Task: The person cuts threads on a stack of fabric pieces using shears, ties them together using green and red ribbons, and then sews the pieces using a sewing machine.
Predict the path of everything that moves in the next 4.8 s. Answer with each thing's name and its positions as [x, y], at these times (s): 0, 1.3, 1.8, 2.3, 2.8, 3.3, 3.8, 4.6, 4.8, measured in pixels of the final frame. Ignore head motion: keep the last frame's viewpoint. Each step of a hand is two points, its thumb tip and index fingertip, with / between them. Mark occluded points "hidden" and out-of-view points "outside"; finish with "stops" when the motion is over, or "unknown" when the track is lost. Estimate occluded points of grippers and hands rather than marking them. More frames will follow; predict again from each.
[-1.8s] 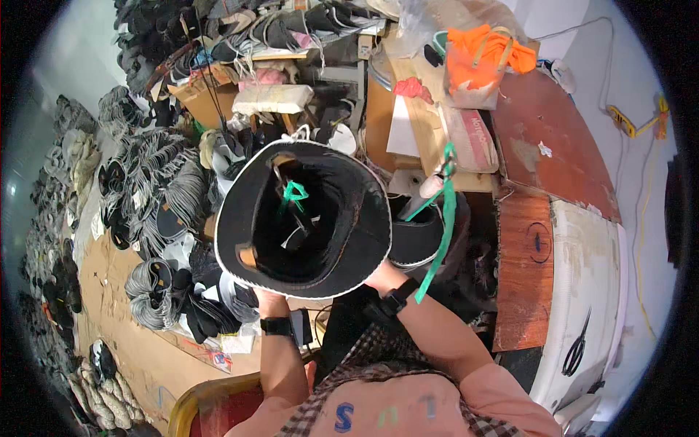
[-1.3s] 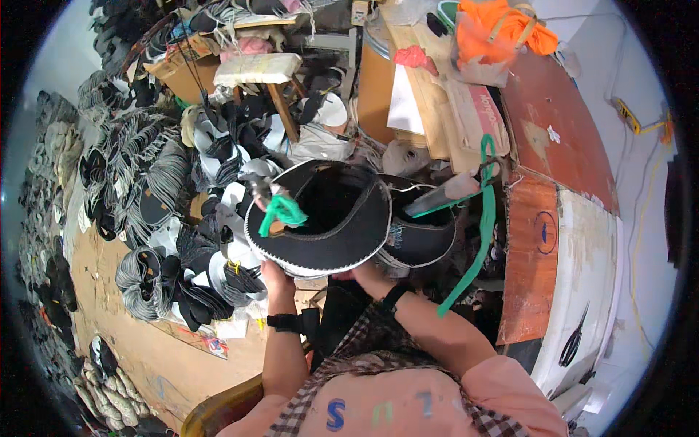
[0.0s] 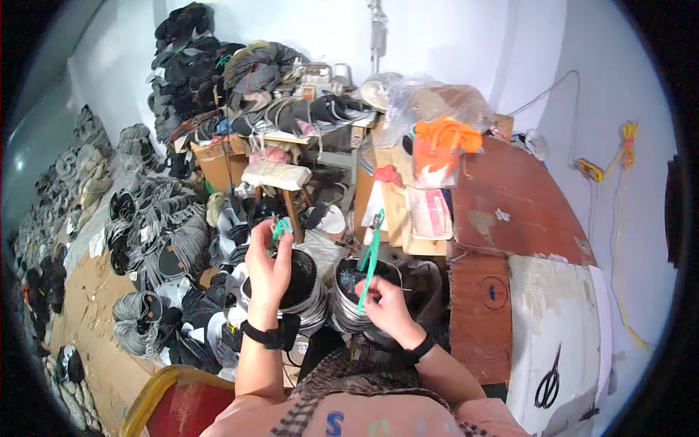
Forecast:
green ribbon: [281, 228] [284, 206] [308, 230] [289, 227] [296, 263] [302, 288] [315, 282] [303, 287] [301, 287]
green ribbon: [370, 262] [370, 262] [370, 262] [370, 262] [370, 262] [384, 228] [371, 261] [377, 249] [375, 248]
left hand: [286, 233]/[279, 225] [287, 216]/[279, 216] [327, 266]/[324, 267] [321, 263]/[308, 255] [348, 280]/[336, 280] [364, 252]/[366, 269] [378, 260]/[377, 268] [360, 274]/[355, 286] [360, 276]/[356, 285]
right hand: [359, 292]/[360, 284] [329, 261]/[333, 245] [301, 236]/[303, 232] [305, 246]/[305, 242] [349, 288]/[345, 269] [396, 248]/[399, 245] [363, 305]/[376, 316] [382, 265]/[387, 265] [375, 267]/[379, 269]

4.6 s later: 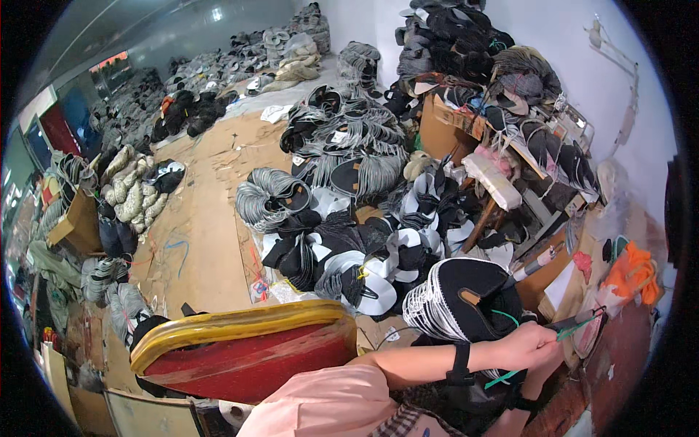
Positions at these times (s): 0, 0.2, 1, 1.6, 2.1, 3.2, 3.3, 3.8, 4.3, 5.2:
green ribbon: [507, 317] [504, 315] [562, 268] [605, 218] [578, 242] [597, 265] [601, 259] [545, 305] [617, 216] [559, 309]
green ribbon: [568, 331] [571, 330] [547, 342] [578, 336] [584, 341] [610, 270] [611, 266] [613, 289] [609, 290] [622, 276]
left hand: [555, 344]/[540, 349] [551, 345]/[539, 348] [515, 283]/[512, 277] [598, 253]/[601, 252] [572, 276]/[574, 271] [572, 307]/[576, 307] [575, 305]/[579, 305] [547, 351]/[551, 336] [596, 271]/[599, 259] [573, 341]/[573, 329]
right hand: [542, 340]/[543, 343] [542, 339]/[540, 342] [557, 340]/[556, 338] [590, 327]/[588, 319] [583, 338]/[580, 329] [599, 269]/[593, 260] [599, 266]/[593, 257] [578, 280]/[569, 273] [622, 250]/[615, 245] [604, 295]/[588, 295]

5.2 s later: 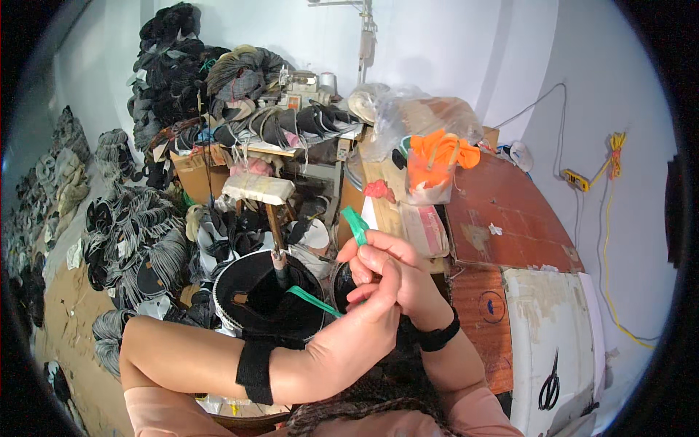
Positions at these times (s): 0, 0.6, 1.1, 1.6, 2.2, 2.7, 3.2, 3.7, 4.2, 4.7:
green ribbon: [315, 300] [300, 222] [317, 258] [301, 244] [289, 254] [290, 284] [300, 259] [293, 256] [295, 266] [304, 251]
green ribbon: [355, 225] [342, 221] [396, 244] [337, 237] [328, 273] [328, 283] [349, 327] [345, 295] [353, 335] [342, 178]
left hand: [369, 306]/[357, 297] [341, 149]/[341, 180] [385, 246]/[377, 176] [289, 205]/[294, 203] [307, 211]/[320, 205] [299, 223]/[311, 211] [274, 244]/[270, 245] [298, 214]/[285, 222] [309, 220]/[292, 226] [332, 219]/[316, 234]
right hand: [360, 247]/[344, 260] [356, 211]/[358, 187] [305, 263]/[298, 250] [329, 258]/[318, 276] [330, 243]/[328, 237] [336, 248]/[319, 226] [337, 288]/[330, 281] [345, 315]/[346, 343] [363, 353]/[370, 376] [331, 198]/[314, 204]

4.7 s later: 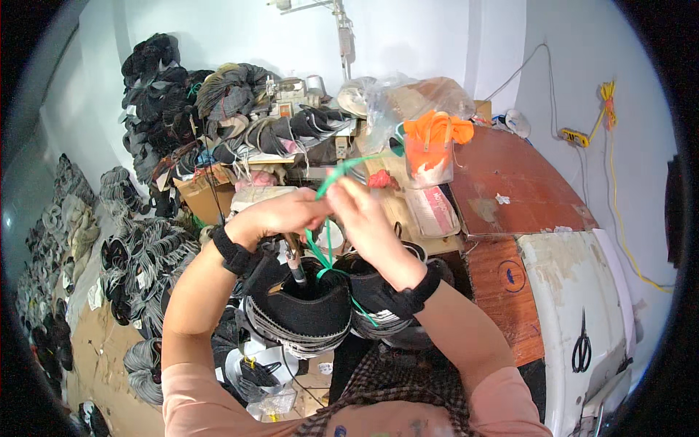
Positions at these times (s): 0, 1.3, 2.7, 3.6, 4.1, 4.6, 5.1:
stack of black fabric pieces with white edging: [298, 309] [298, 309] [298, 309] [336, 297] [330, 208] [156, 167] [105, 370]
stack of black fabric pieces with white edging: [375, 297] [375, 297] [383, 281] [459, 238] [438, 243] [182, 82] [94, 355]
green ribbon: [317, 249] [322, 259] [325, 260] [388, 218] [390, 41] hidden hidden
green ribbon: [341, 173] [345, 213] [374, 277] [459, 231] [475, 121] hidden hidden
left hand: [337, 213]/[325, 230] [322, 248]/[319, 257] [245, 260]/[254, 266] [284, 333]/[290, 325] [283, 323]/[296, 312] [209, 288]/[214, 268] [132, 303]/[128, 291]
right hand: [331, 193]/[317, 201] [329, 242]/[326, 244] [419, 286]/[423, 270] [409, 303]/[405, 309] [409, 258]/[406, 258] [395, 139]/[385, 123] [144, 325]/[128, 284]

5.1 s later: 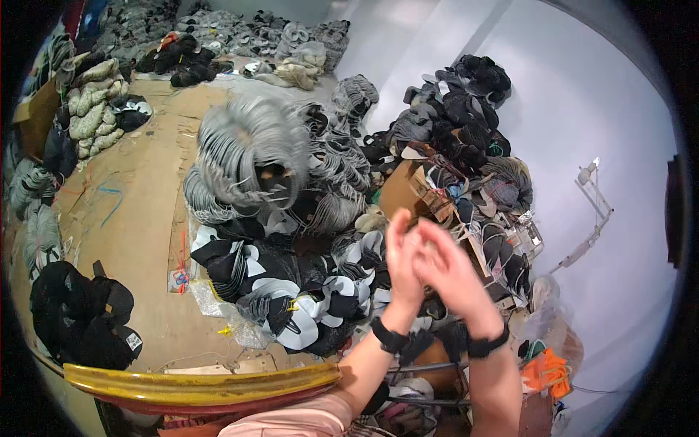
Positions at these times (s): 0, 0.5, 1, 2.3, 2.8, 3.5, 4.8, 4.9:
left hand: [417, 234]/[404, 211] [496, 383]/[505, 369] outside unknown
right hand: [416, 263]/[428, 221] outside/[518, 427] unknown

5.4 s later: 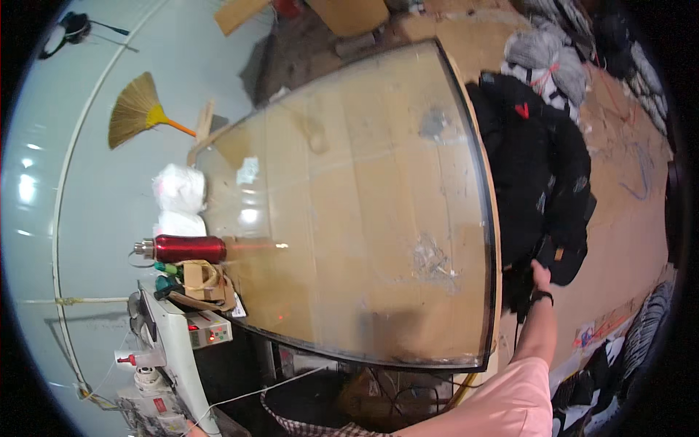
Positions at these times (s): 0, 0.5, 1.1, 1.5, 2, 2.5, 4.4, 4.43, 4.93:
bundle of black fabric pieces: [543, 202] [557, 215] [583, 383] hidden [308, 264] [307, 263] [304, 236] [305, 236] [291, 229]
red ribbon: hidden hidden hidden hidden hidden hidden [227, 286] [227, 285] [210, 290]
left hand: [195, 429]/[199, 431] [201, 419]/[209, 423] [206, 420]/[216, 427] [209, 417]/[216, 420] outside [226, 382]/[219, 363] [219, 310]/[212, 301] [216, 307]/[211, 299] [207, 301]/[211, 297]
right hand: [531, 259]/[537, 264] [581, 272]/[583, 267] unknown

